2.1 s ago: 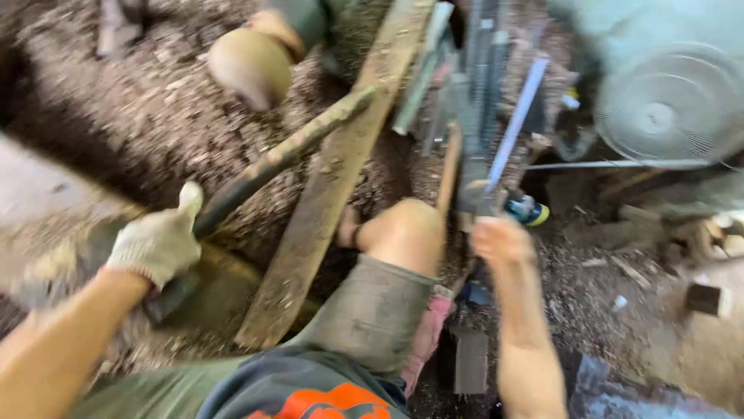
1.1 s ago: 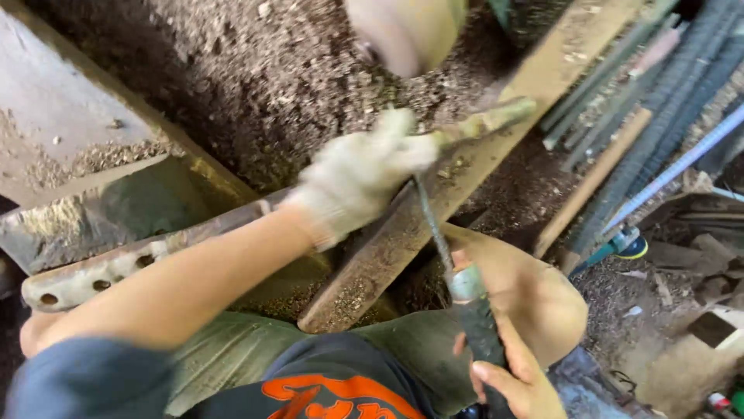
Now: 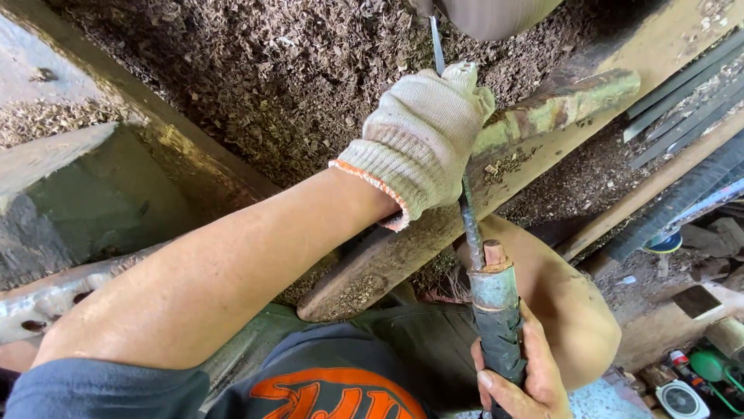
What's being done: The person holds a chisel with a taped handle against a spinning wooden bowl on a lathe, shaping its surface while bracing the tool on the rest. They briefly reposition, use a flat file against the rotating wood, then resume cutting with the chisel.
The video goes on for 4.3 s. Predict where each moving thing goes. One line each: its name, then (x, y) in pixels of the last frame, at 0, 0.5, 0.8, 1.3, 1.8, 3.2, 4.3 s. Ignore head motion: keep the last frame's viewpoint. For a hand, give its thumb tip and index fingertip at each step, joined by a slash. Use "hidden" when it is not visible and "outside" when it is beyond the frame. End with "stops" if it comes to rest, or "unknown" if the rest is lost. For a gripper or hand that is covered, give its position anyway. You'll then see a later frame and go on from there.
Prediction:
left hand: (457, 168)/(463, 104) (450, 159)/(456, 109) (459, 143)/(458, 95) (449, 159)/(457, 110) (454, 154)/(457, 98) (451, 159)/(452, 103) (457, 138)/(439, 84)
right hand: (484, 377)/(504, 293) (495, 377)/(509, 292) (495, 373)/(511, 287) (499, 374)/(520, 292) (494, 372)/(513, 287) (500, 370)/(514, 287) (494, 364)/(505, 284)

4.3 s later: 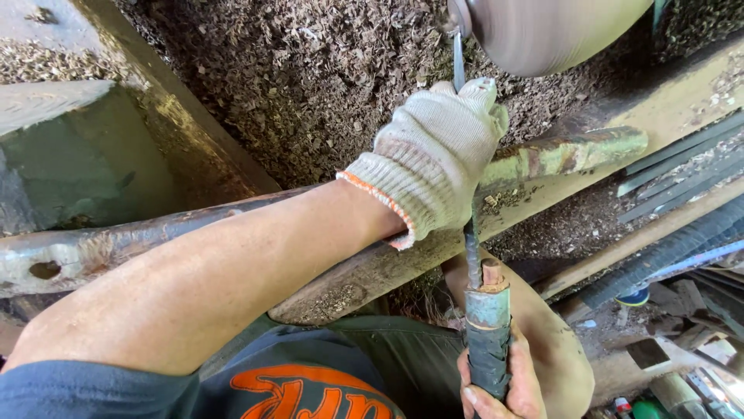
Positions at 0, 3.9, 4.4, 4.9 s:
long chisel with black taped handle: (487, 305) (534, 274) (534, 271) (514, 296)
wooden tool rest bar with holes and notches: (320, 206) (382, 187) (380, 185) (381, 181)
left hand: (474, 168)/(466, 112) (479, 166)/(490, 104) (487, 144)/(492, 92) (513, 127)/(477, 93)

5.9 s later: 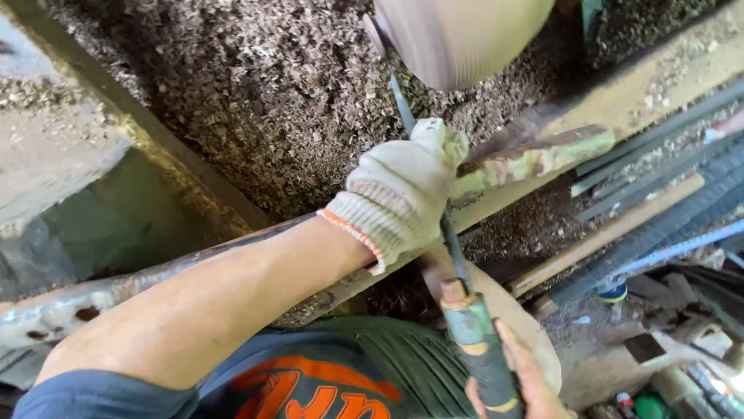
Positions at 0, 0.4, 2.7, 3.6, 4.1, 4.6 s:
long chisel with black taped handle: (466, 317) (455, 311) (451, 308) (454, 305) (456, 298) (455, 295)
wooden tool rest bar with holes and notches: (308, 235) (322, 237) (289, 240) (277, 243) (285, 236) (291, 234)
left hand: (432, 201)/(429, 154) (439, 224)/(436, 142) (429, 203)/(442, 163) (428, 197)/(436, 164) (434, 203)/(434, 159) (433, 207)/(436, 154)
right hand: (514, 330)/(470, 353) (470, 414)/(480, 312) outside/(484, 312) outside/(489, 310) (472, 403)/(485, 298) (472, 398)/(483, 294)

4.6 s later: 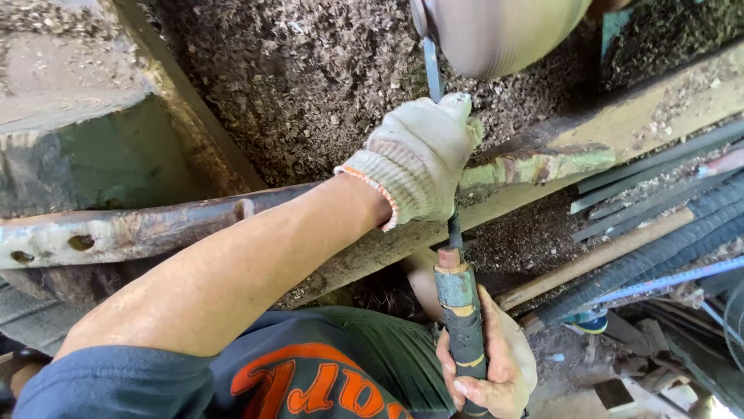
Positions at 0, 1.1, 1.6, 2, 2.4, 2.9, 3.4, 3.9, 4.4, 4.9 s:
long chisel with black taped handle: (456, 285) (441, 296) (452, 339) (475, 302) (473, 303) (451, 303) (439, 302) (460, 303) (475, 301) (475, 304)
wooden tool rest bar with holes and notches: (296, 206) (256, 226) (273, 225) (284, 217) (287, 217) (282, 218) (275, 221) (275, 215) (287, 219) (283, 214)
left hand: (443, 193)/(451, 139) (438, 202)/(452, 161) (481, 181)/(473, 155) (460, 196)/(472, 160) (467, 197)/(473, 148) (456, 199)/(475, 163) (453, 196)/(475, 162) (447, 209)/(460, 169) (453, 214)/(451, 179) (452, 212)/(453, 180)
right hand: (463, 390)/(480, 289) (424, 418)/(473, 314) outside/(484, 355) (484, 411)/(503, 305) (477, 410)/(498, 312) (435, 414)/(474, 321) (414, 409)/(461, 320) (454, 411)/(489, 316) (488, 411)/(502, 305) (494, 412)/(504, 305)

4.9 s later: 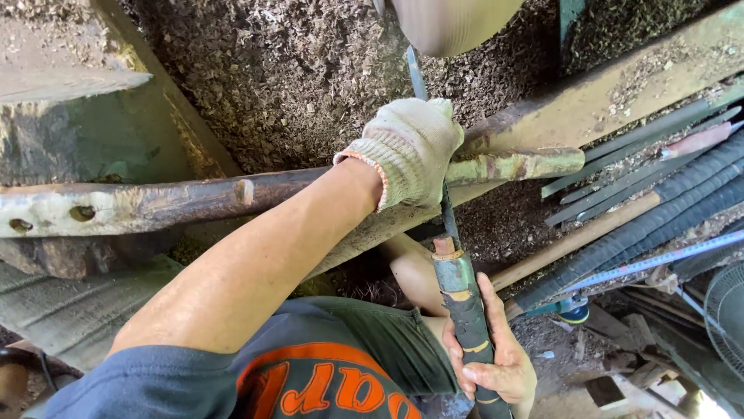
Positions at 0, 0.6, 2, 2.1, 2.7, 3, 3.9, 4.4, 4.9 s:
long chisel with black taped handle: (453, 274) (435, 274) outside outside outside (732, 321) (531, 190) (521, 164) (506, 169)
wooden tool rest bar with holes and notches: (267, 191) (250, 198) (228, 149) (228, 149) (228, 149) (202, 39) (279, 121) (292, 129) (287, 132)
left hand: (430, 185)/(429, 154) (425, 187)/(441, 151) outside outside (377, 46)/outside (212, 34)/(195, 1) (473, 67)/(514, 15) (481, 80)/(489, 23) (478, 74)/(489, 33)
right hand: (472, 375)/(484, 278) (434, 382)/(466, 288) unknown

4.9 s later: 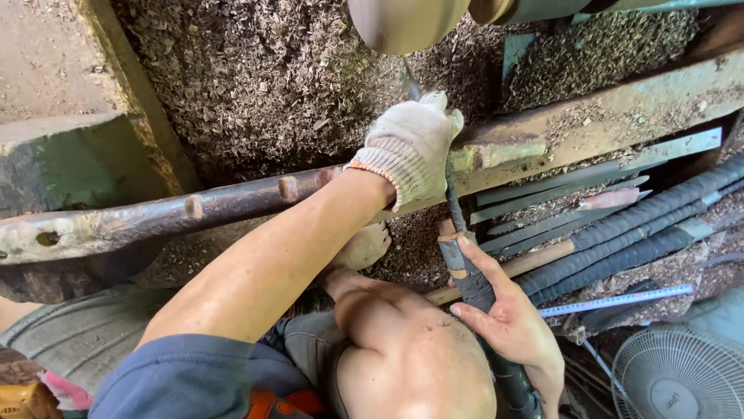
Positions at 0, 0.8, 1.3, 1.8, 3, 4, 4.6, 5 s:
long chisel with black taped handle: (456, 254) (448, 254) (470, 244) (457, 250) (518, 238) (506, 242) (485, 249) (514, 239)
wooden tool rest bar with holes and notches: (250, 197) (236, 199) (248, 188) (243, 195) (287, 178) (285, 184) (279, 185) (281, 176)
left hand: (435, 167)/(446, 133) (430, 161)/(439, 138) (440, 164)/(435, 127) (433, 169)/(435, 140) (463, 159)/(470, 123) (464, 155)/(463, 130) (455, 162)/(463, 124) (462, 154)/(456, 133)
right hand: (453, 312)/(463, 243) (440, 312)/(455, 243) (473, 305)/(474, 232) (453, 308)/(464, 238) (535, 303)/(525, 219) (516, 302)/(516, 230) (484, 305)/(492, 242) (526, 297)/(520, 227)

